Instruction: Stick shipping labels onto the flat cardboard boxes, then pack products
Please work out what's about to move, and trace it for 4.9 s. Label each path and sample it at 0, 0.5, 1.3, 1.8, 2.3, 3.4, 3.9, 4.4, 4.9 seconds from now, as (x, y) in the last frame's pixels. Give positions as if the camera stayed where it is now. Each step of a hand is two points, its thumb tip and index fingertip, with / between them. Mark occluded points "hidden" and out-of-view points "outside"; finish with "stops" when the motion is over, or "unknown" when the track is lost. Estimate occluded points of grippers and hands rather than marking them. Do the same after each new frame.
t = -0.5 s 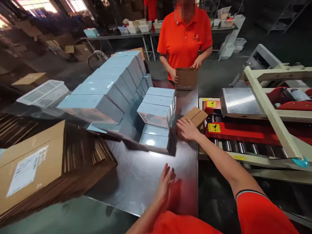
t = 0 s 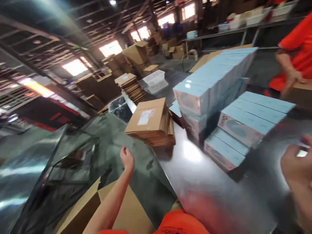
brown cardboard shipping box: (146, 116) (139, 127) (188, 191) (184, 199) (178, 188) (195, 184) (201, 199) (201, 195) (197, 193)
light blue product box: (242, 127) (242, 127) (242, 127) (242, 127) (242, 127) (223, 148) (199, 192) (201, 193) hidden
left hand: (130, 147)/(130, 146) (109, 143)/(107, 141) (170, 177)/(173, 172) (166, 190)/(169, 178) (158, 161)/(164, 155) (178, 153)/(183, 153) (183, 155)/(180, 160) (199, 198)/(194, 202) (190, 183)/(186, 173)
right hand: (256, 139)/(256, 124) (154, 145)/(159, 132) (202, 190)/(205, 176) (197, 168)/(197, 170) (194, 163)/(193, 155) (231, 178)/(257, 164) (218, 227)/(218, 196) (214, 190)/(216, 172) (214, 204)/(209, 190)

